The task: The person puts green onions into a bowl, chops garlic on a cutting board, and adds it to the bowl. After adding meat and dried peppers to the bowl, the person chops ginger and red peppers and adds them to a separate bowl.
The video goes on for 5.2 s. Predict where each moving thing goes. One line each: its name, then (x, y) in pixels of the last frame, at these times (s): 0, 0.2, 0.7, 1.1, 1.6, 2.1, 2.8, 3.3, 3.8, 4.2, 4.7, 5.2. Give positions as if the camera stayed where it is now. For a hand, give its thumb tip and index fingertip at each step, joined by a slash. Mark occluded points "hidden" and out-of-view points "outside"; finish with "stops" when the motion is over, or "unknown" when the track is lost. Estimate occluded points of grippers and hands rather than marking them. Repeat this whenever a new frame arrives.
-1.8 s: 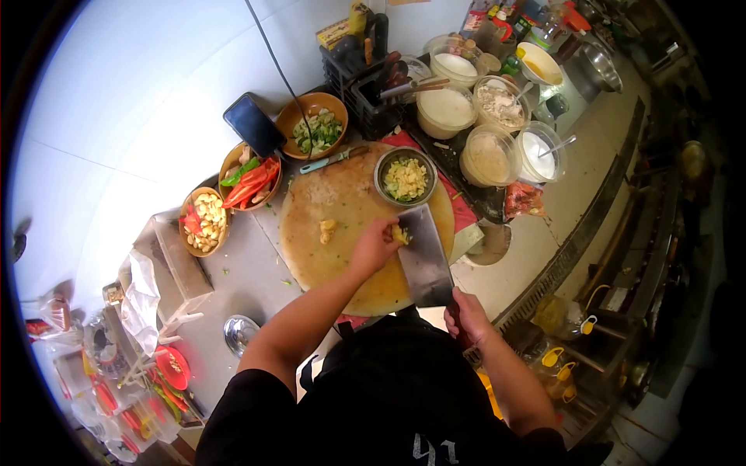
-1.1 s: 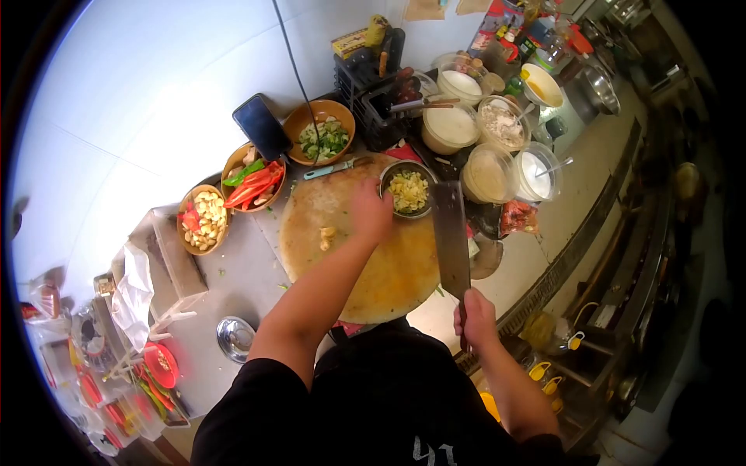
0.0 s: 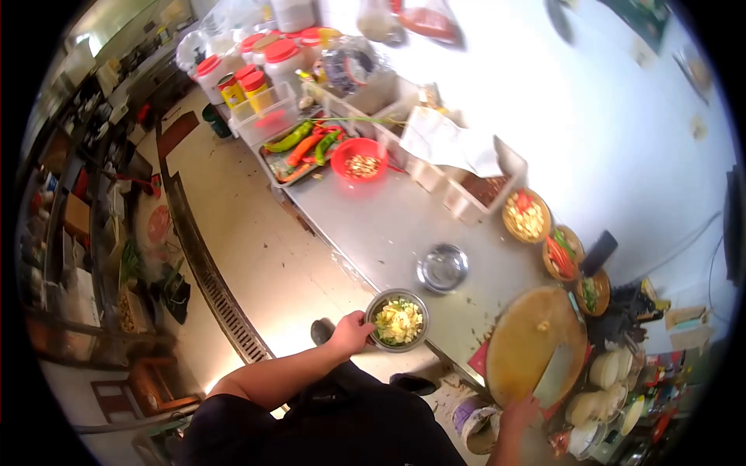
steel bowl of chopped aromatics: (397, 320) (330, 289) (186, 252) (141, 223) (139, 179) (163, 180) (170, 182) (173, 182) (175, 182) (177, 178) (188, 168) (180, 139)
handful of dried red chilies: hidden hidden hidden hidden hidden hidden hidden hidden hidden hidden (233, 171) (183, 140)
open cardboard box: hidden hidden hidden hidden (285, 163) (285, 163) (262, 160) (252, 166) stops
plastic bag of dried chilies: hidden hidden hidden hidden hidden hidden (250, 156) (246, 163) (248, 165) (256, 172) (248, 168) (248, 168)
left hand: (375, 326)/(372, 327) (311, 298)/(312, 298) (184, 270)/(185, 271) (140, 240)/(140, 241) (136, 191)/(136, 191) (159, 190)/(159, 190) (165, 191)/(165, 190) (167, 191)/(167, 190) (169, 191)/(170, 190) (171, 187)/(171, 187) (182, 178)/(184, 179) (178, 148)/(183, 148)
right hand: (518, 398)/(530, 391) (443, 376)/(446, 380) (278, 260)/(285, 255) (209, 201)/(214, 201) (190, 172)/(196, 171) (226, 161)/(236, 150) (242, 168)/(245, 169) (248, 161)/(251, 161) (246, 163)/(251, 159) (253, 172)/(260, 171) (238, 163)/(235, 165) (186, 133)/(186, 137)

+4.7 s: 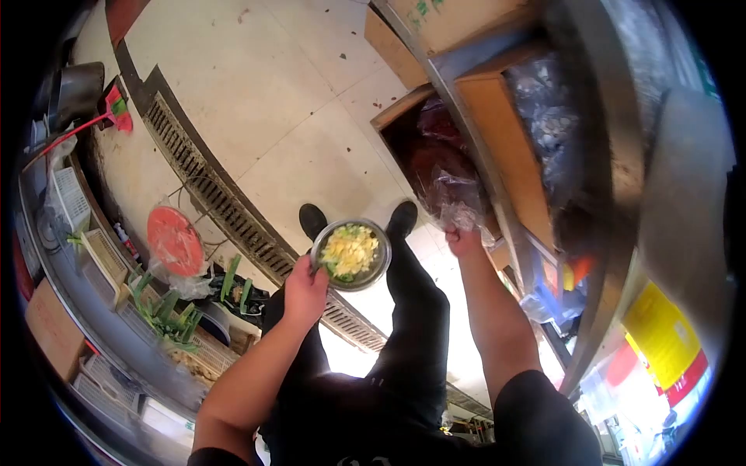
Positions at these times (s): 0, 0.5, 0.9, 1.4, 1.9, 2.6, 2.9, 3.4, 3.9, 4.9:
steel bowl of chopped aromatics: (351, 254) (486, 329) (560, 426) outside outside (519, 465) (531, 454) (538, 452) (554, 427) (576, 402)
handful of dried red chilies: (457, 236) (471, 275) (523, 294) (533, 359) (480, 400) hidden hidden hidden hidden hidden
left hand: (322, 270)/(322, 265) (452, 346)/(445, 316) (522, 449)/(531, 417) outside outside (520, 460)/(523, 454) (535, 448)/(535, 443) (542, 446)/(541, 443) (555, 424)/(556, 420) (577, 404)/(577, 399)
right hand: (461, 207)/(456, 214) (529, 330)/(514, 332) (606, 448)/(593, 448) outside outside outside outside outside (536, 452)/(534, 455) (566, 428)/(564, 431)

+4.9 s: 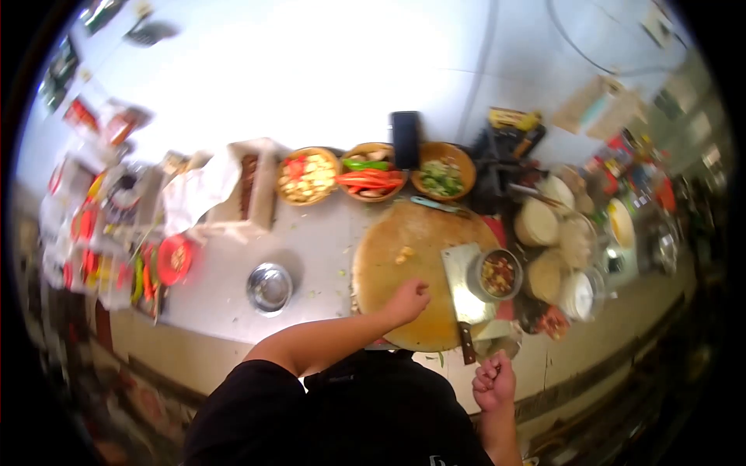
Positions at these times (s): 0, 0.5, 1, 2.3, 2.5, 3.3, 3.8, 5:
shiny small steel bowl: (269, 288) (269, 287) (301, 268) (307, 269) (307, 268) (338, 285) (361, 273) (320, 251)
left hand: (431, 295)/(426, 289) (268, 303)/(266, 304) (284, 278)/(280, 266) (297, 278)/(293, 276) (297, 279)/(293, 277) (323, 292)/(318, 288) (343, 281)/(336, 280) (401, 276)/(406, 267)
right hand: (501, 351)/(497, 365) (444, 284)/(448, 300) (351, 275)/(347, 290) (284, 263)/(284, 252) (293, 268)/(293, 254) (345, 291)/(347, 280) (372, 284)/(375, 270) (457, 353)/(476, 335)

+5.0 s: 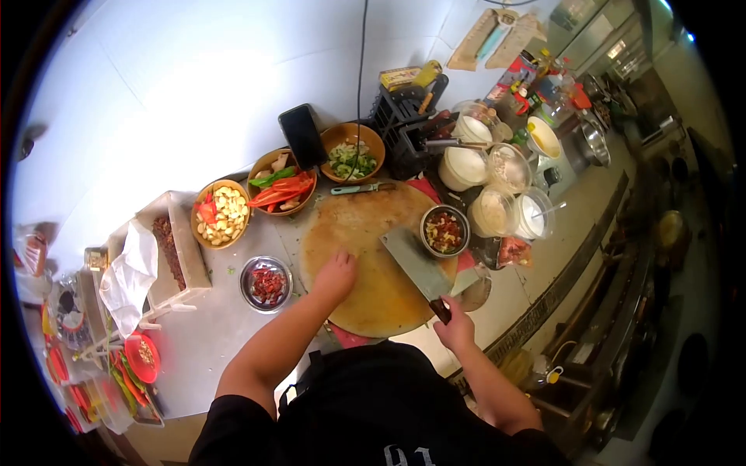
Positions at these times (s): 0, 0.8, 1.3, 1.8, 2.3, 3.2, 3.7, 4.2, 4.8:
cleaver: (417, 267) (401, 284) (395, 301) (386, 292) (380, 286) (369, 283) (366, 282) (379, 298) (368, 285)
ginger knob: (343, 255) (374, 295) (372, 291) (372, 287) (371, 286) hidden hidden hidden hidden
left hand: (353, 273)/(355, 263) (371, 310)/(374, 297) (368, 306)/(373, 294) (369, 306)/(374, 293) (367, 308)/(371, 296) (368, 307)/(373, 295) (366, 308)/(373, 296) (353, 305)/(360, 295) (354, 305)/(362, 293)
right hand: (440, 320)/(448, 296) (424, 326)/(422, 321) (428, 329)/(426, 327) (416, 320)/(415, 319) (410, 314)/(408, 318) (398, 315)/(398, 317) (393, 311)/(393, 315) (412, 327)/(413, 329) (400, 315)/(400, 318)

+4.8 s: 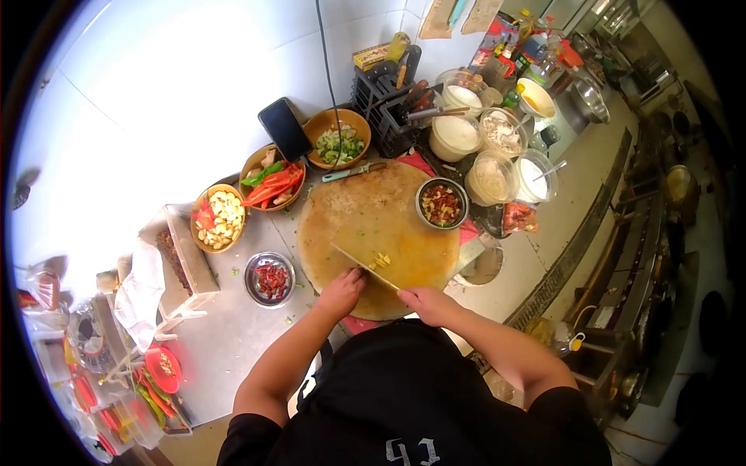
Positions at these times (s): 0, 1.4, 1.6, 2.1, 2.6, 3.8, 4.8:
cleaver: (367, 268) (409, 290) (428, 296) (414, 281) (320, 292) (361, 277) (355, 272)
ginger slices: (381, 260) (390, 257) (387, 259) (383, 260) (277, 278) (264, 282) (264, 282)
left hand: (357, 289)/(365, 276) (385, 270)/(382, 260) (383, 264)/(379, 255) (386, 273)/(379, 253) (287, 285)/(272, 274) (316, 301)/(312, 294) (308, 300)/(304, 295)
right hand: (402, 295)/(403, 299) (432, 316)/(444, 298) (466, 317)/(476, 315) (445, 292)/(451, 323) (362, 300)/(376, 318) (400, 288)/(413, 302) (390, 299)/(393, 281)

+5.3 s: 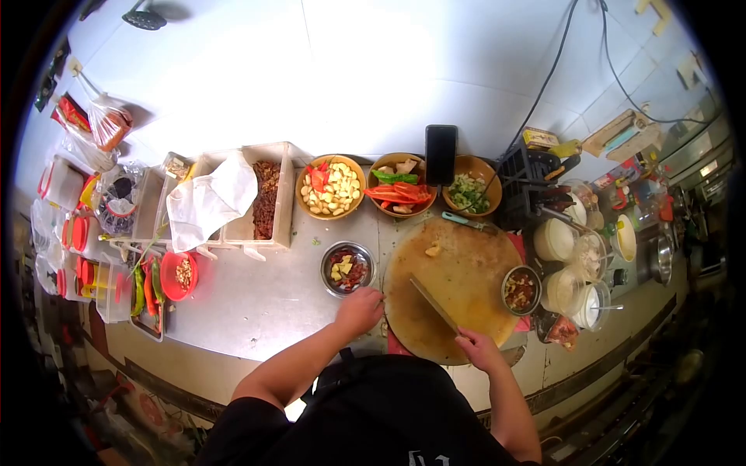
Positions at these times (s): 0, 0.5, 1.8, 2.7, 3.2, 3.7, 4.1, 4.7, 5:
cleaver: (435, 305) (439, 304) (431, 327) (418, 299) (420, 297) (416, 300) (464, 305) (459, 287) (453, 289)
red pepper piece: hidden hidden (424, 309) (430, 313) (441, 310) (442, 312) (443, 315) (461, 313) (458, 310)
left hand: (381, 306)/(381, 299) (385, 274)/(388, 259) (404, 322)/(416, 314) (405, 332)/(414, 326) (411, 329)/(421, 322) (406, 330)/(413, 323) (431, 317)/(441, 306) (433, 320)/(443, 312) (438, 315)/(443, 310)
right hand: (458, 339)/(459, 328) (460, 338)/(460, 332) (454, 360)/(453, 358) (435, 331)/(432, 332) (439, 336)/(438, 339) (431, 333)/(430, 337) (473, 344)/(467, 350) (471, 327)/(467, 331) (463, 329)/(460, 331)

